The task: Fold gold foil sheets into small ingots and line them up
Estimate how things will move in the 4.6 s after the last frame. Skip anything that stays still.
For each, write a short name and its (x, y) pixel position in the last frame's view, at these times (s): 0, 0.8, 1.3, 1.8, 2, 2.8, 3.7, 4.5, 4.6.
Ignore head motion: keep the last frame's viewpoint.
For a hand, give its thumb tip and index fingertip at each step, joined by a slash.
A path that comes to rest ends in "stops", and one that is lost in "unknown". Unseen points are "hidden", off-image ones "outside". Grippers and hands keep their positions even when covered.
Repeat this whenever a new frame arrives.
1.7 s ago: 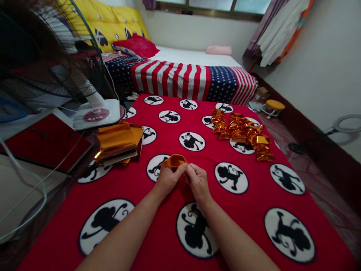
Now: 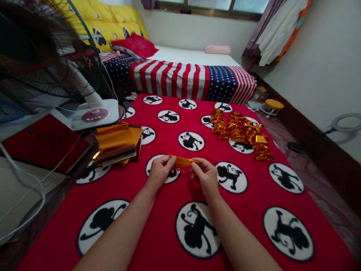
left hand: (177, 157)/(178, 165) (175, 155)/(176, 166) (176, 155)/(177, 158) (178, 162)/(178, 156) (178, 163)/(178, 155) (184, 166)/(183, 166) stops
right hand: (193, 162)/(191, 161) (191, 162)/(191, 167) (192, 162)/(191, 161) (191, 164)/(193, 157) (191, 163)/(192, 159) (188, 167)/(189, 159) (185, 168)/(187, 167) (186, 167)/(192, 164) (186, 167)/(195, 162)

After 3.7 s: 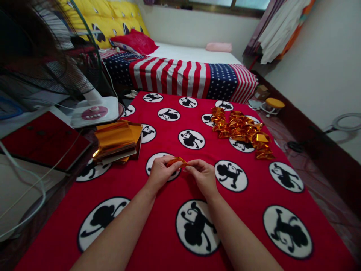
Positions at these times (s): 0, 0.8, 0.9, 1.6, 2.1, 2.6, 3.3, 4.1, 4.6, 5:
left hand: (182, 163)/(182, 165) (183, 163)/(182, 166) (183, 163)/(182, 164) (181, 163)/(181, 163) (181, 163)/(181, 163) (181, 164)/(182, 164) (180, 161)/(180, 161) (182, 162)/(177, 159) (182, 160)/(179, 152) (180, 159)/(178, 159)
right hand: (186, 166)/(187, 165) (186, 165)/(193, 162) (186, 165)/(195, 161) (185, 165)/(187, 165) (186, 165)/(186, 163) (190, 163)/(187, 164) (187, 165)/(186, 165) (187, 164)/(188, 167) stops

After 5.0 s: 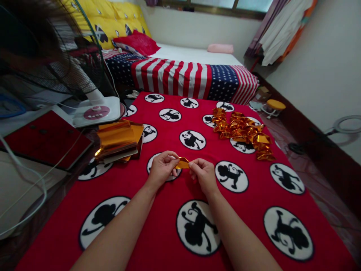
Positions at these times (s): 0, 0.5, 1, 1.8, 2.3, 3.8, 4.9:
folded gold foil sheet: (182, 163) (188, 163) (186, 161) (184, 160) (180, 155) (183, 156) (184, 157)
left hand: (181, 159)/(179, 159) (184, 165)/(186, 163) (182, 160)/(181, 160) (181, 160)/(179, 146) (175, 157)/(181, 147) (177, 155)/(183, 152) (180, 155)/(181, 154)
right hand: (189, 162)/(190, 168) (194, 159)/(195, 167) (190, 163)/(188, 163) (190, 162)/(188, 160) (186, 158)/(185, 156) (191, 157)/(188, 154) (190, 155)/(190, 152)

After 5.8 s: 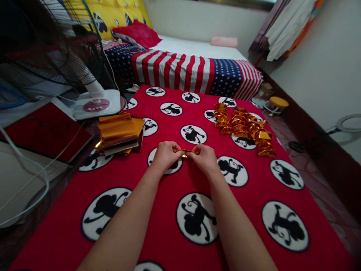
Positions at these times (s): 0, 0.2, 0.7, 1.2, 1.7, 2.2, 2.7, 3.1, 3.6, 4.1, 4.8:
left hand: (184, 151)/(181, 152) (181, 152)/(181, 152) (177, 153)/(181, 153) (177, 154)/(181, 154) (178, 155)/(183, 155) (179, 156)/(184, 156) (179, 155)/(183, 156) (180, 156)/(184, 156) (179, 153)/(182, 152) (179, 152)/(178, 156) (180, 157)/(179, 163)
right hand: (188, 153)/(192, 155) (191, 153)/(193, 155) (195, 156)/(193, 159) (196, 156)/(193, 159) (196, 157)/(193, 159) (195, 156)/(193, 159) (195, 157)/(192, 159) (194, 157)/(192, 158) (194, 156)/(193, 157) (196, 154)/(196, 159) (196, 158)/(198, 163)

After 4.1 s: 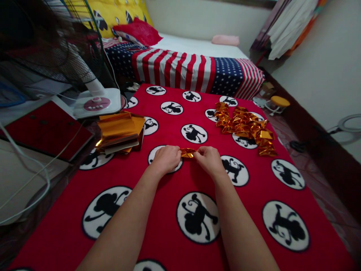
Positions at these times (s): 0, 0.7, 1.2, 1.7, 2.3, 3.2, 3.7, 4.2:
left hand: (179, 151)/(178, 155) (181, 156)/(180, 163) (180, 155)/(179, 161) (180, 157)/(180, 163) (180, 156)/(178, 164) (181, 155)/(176, 159) (182, 156)/(177, 160) (184, 157)/(178, 161)
right hand: (197, 153)/(197, 159) (196, 157)/(198, 162) (196, 159)/(200, 163) (194, 157)/(200, 161) (193, 159)/(202, 164) (194, 160)/(201, 164) (194, 158)/(199, 162) (194, 157)/(201, 161)

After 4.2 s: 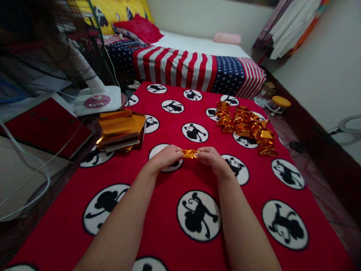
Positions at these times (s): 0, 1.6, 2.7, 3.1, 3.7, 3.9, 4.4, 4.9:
folded gold foil sheet: (190, 154) (189, 151) (189, 147) (187, 149) (189, 150) (190, 150) (189, 145) (187, 146)
right hand: (195, 155)/(202, 159) (193, 152)/(198, 157) (195, 148)/(194, 152) (195, 150)/(194, 151) (196, 148)/(195, 149) (197, 147)/(196, 149) (195, 146)/(195, 150) (195, 146)/(194, 154)

